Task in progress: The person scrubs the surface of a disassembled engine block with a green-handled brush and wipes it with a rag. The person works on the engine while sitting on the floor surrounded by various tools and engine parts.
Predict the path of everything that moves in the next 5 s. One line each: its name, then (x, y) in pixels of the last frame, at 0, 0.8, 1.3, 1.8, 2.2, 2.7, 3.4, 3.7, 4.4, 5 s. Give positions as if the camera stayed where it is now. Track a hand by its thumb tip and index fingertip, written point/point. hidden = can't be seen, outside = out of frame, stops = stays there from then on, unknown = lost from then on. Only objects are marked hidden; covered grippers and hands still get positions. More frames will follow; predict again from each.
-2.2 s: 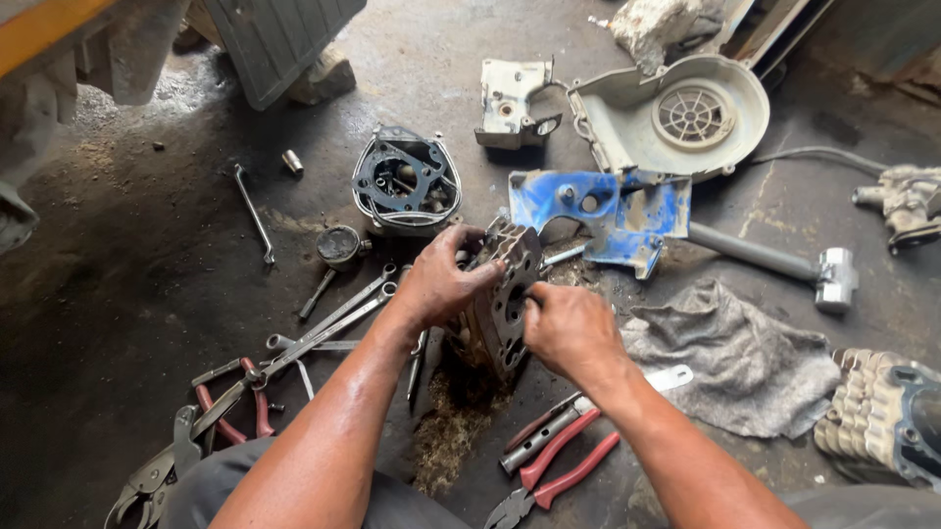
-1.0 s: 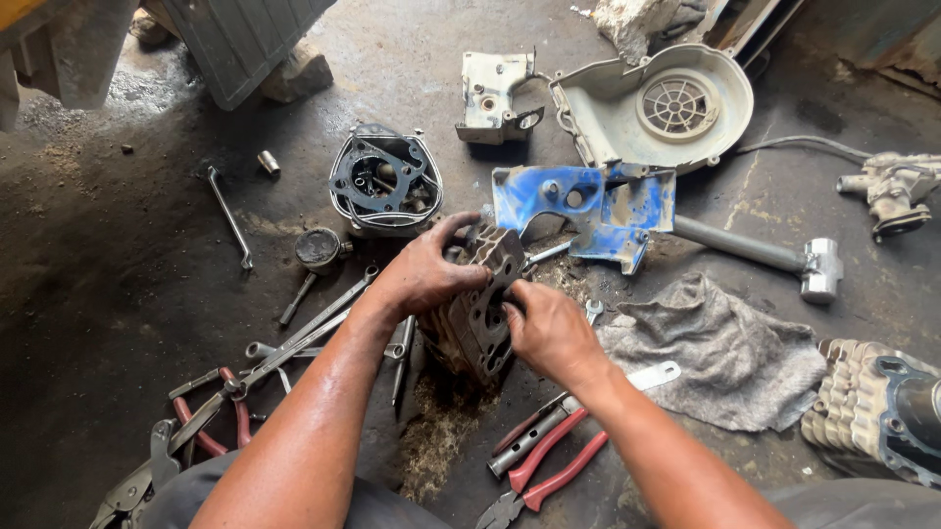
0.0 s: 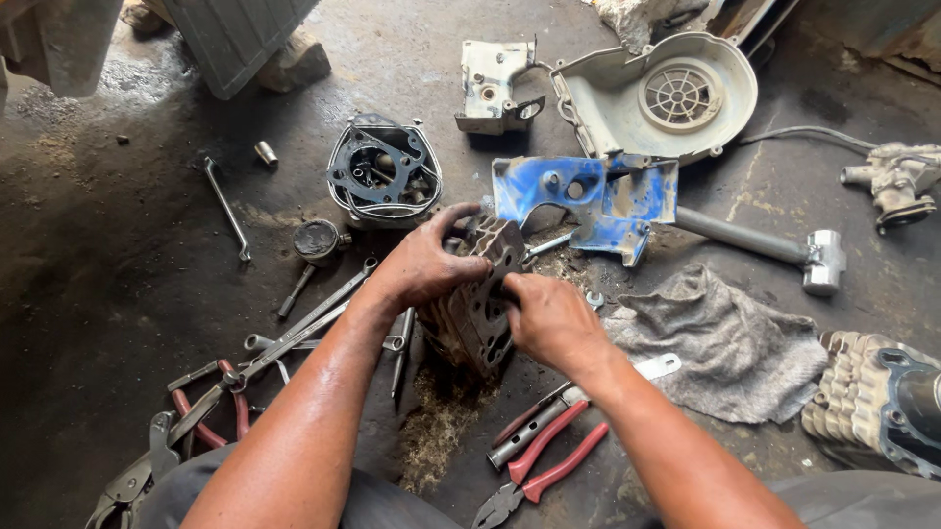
right hand: (508, 304)/(502, 282) (515, 300)/(511, 281) (526, 311)/(515, 304) (522, 299)/(516, 288) (512, 299)/(513, 293) (519, 317)/(515, 308) (530, 272)/(531, 238) (521, 269)/(521, 232) (573, 267)/(568, 232) (550, 313)/(545, 300)

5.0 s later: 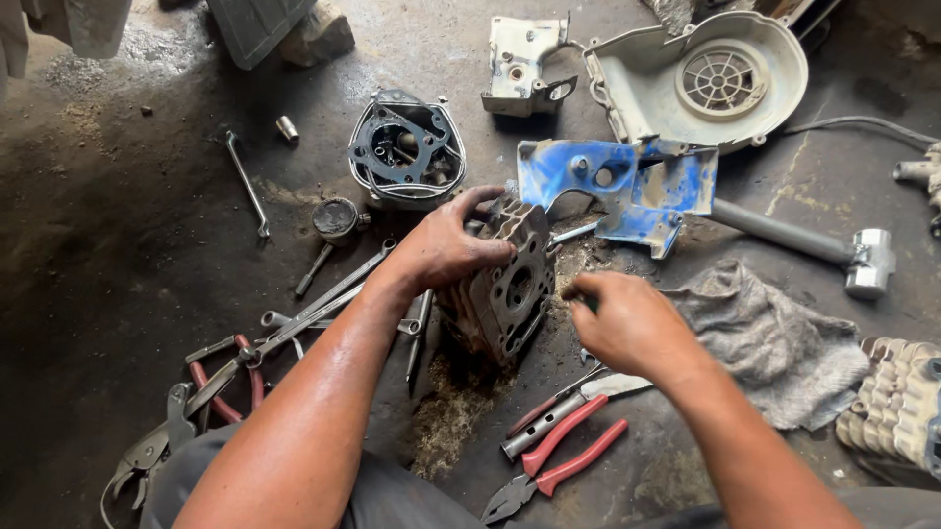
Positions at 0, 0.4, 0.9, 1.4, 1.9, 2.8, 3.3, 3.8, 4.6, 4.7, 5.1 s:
finned engine cylinder head: (501, 284) (503, 284) (502, 281) (498, 282) (502, 281) (485, 259) (480, 264) stops
small green-handled tool: hidden hidden hidden hidden hidden (579, 264) (520, 276) (518, 274) (513, 272) (531, 261) (512, 279)
left hand: (510, 255)/(499, 190) (510, 253)/(500, 188) (514, 254)/(504, 187) (512, 253)/(501, 188) (505, 317)/(418, 246) (497, 221)/(463, 178) (492, 211)/(479, 183) (484, 210)/(479, 184) (481, 208)/(477, 183) stops
right hand: (575, 306)/(569, 291) (547, 294)/(547, 279) (543, 284)/(544, 284) (525, 301)/(529, 281) (610, 211)/(595, 224) (572, 281)/(556, 263) (521, 261)/(513, 258) (531, 251)/(522, 256) (519, 258)/(512, 262) (530, 255)/(517, 262) (518, 266)/(507, 263)

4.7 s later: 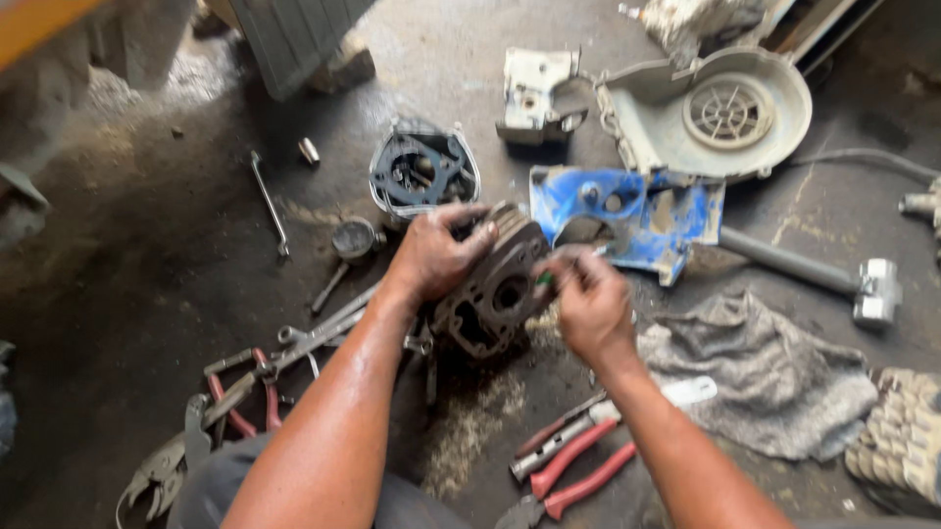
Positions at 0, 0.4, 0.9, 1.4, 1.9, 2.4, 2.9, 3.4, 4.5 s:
small green-handled tool: (544, 279) (525, 296) (539, 284) (559, 270) hidden hidden hidden hidden hidden
right hand: (543, 273)/(531, 279) (531, 283)/(521, 280) (535, 279)/(527, 280) (556, 266)/(555, 265) (528, 311)/(520, 287) (524, 302)/(521, 286) (523, 306)/(516, 286) (523, 305)/(515, 282) (515, 298)/(510, 283)

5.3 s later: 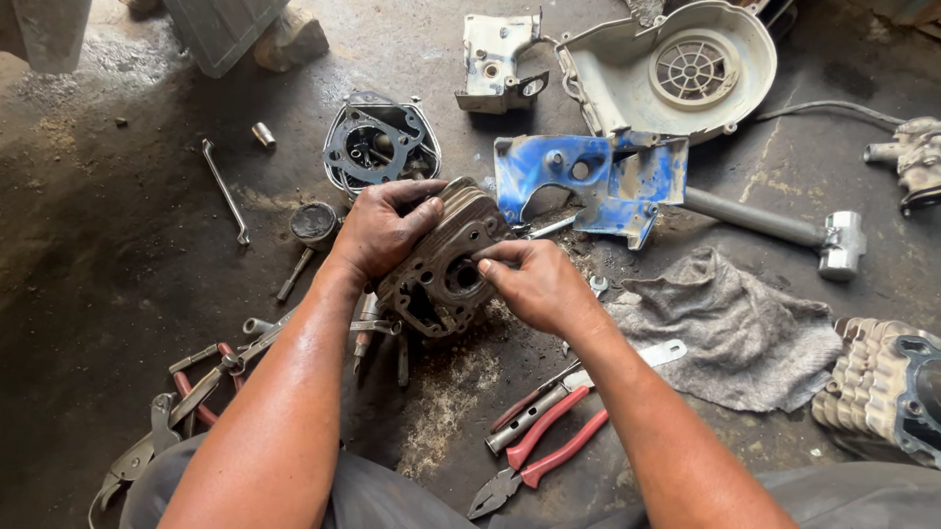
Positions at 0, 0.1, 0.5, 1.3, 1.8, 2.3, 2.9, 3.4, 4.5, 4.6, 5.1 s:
finned engine cylinder head: (445, 260) (448, 262) (454, 260) (461, 254) (454, 264) (453, 261) (456, 253) stops
right hand: (483, 272)/(481, 263) (477, 275)/(475, 264) (464, 285)/(461, 267) (483, 281)/(474, 259) (477, 278)/(476, 262) (480, 274)/(483, 263) (495, 271)/(485, 249) (480, 280)/(476, 264) (486, 261)/(484, 250) (488, 270)/(485, 254) (483, 273)/(482, 256)

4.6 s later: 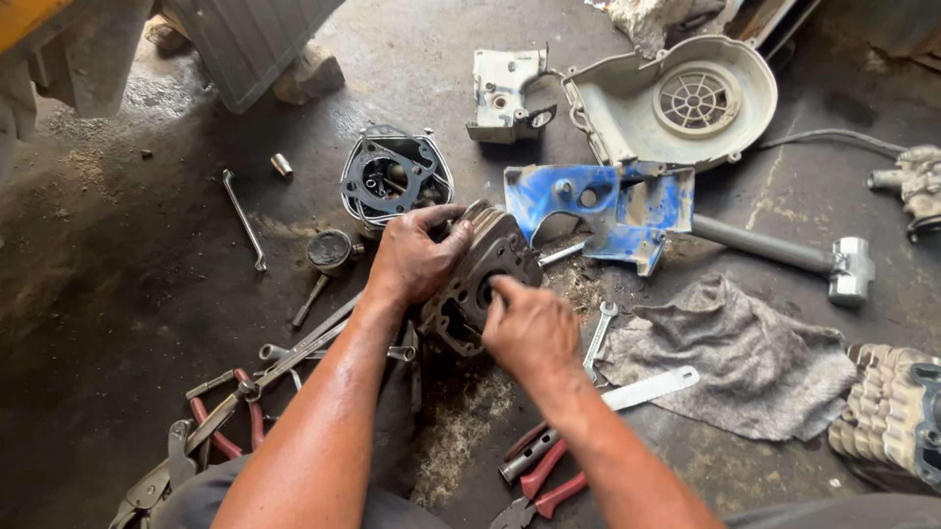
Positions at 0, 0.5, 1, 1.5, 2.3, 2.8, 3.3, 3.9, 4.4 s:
small green-handled tool: hidden hidden (531, 291) (522, 291) (529, 296) (538, 309) hidden hidden (609, 326)
flat silver metal blade: (637, 392) (637, 392) (637, 392) (637, 392) (637, 392) (637, 392) (637, 392) (549, 304) (515, 291)
left hand: (467, 227)/(462, 209) (466, 226)/(459, 210) (462, 233)/(460, 215) (465, 234)/(462, 216) (462, 228)/(459, 211) (470, 225)/(459, 218) (479, 229)/(465, 220) (483, 230)/(467, 226) (481, 230)/(468, 230)
right hand: (501, 299)/(497, 283) (496, 301)/(494, 284) (527, 278)/(524, 295) (516, 290)/(519, 279) (529, 296)/(518, 285) (543, 312)/(536, 301) (590, 325)/(601, 309) (578, 309)/(581, 309) (540, 293)/(540, 302)

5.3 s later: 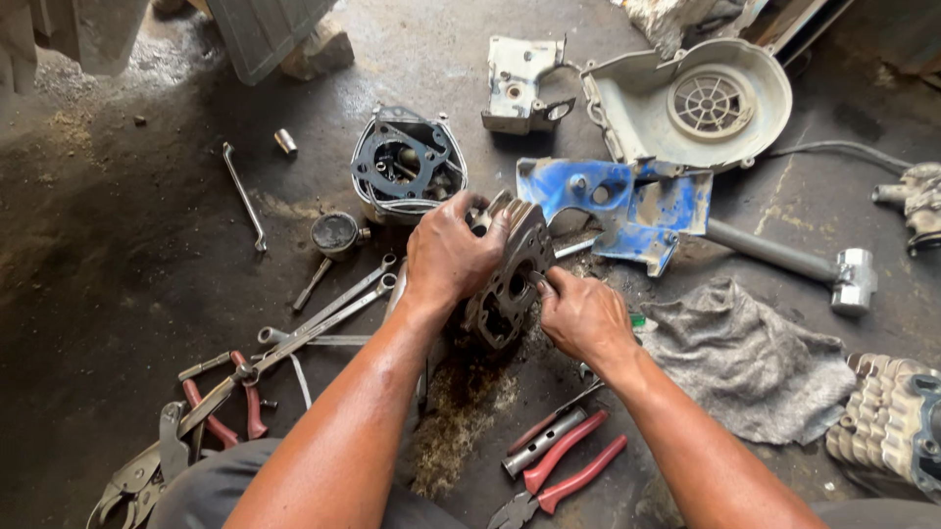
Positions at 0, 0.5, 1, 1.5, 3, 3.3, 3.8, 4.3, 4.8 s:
flat silver metal blade: (537, 279) (543, 286) (532, 294) (532, 293) hidden (526, 297) (524, 294) (530, 293) (535, 291)
right hand: (548, 284)/(551, 294) (544, 288)/(544, 292) (537, 290)/(544, 289) (531, 299)/(544, 299) (526, 306)/(531, 293) stops

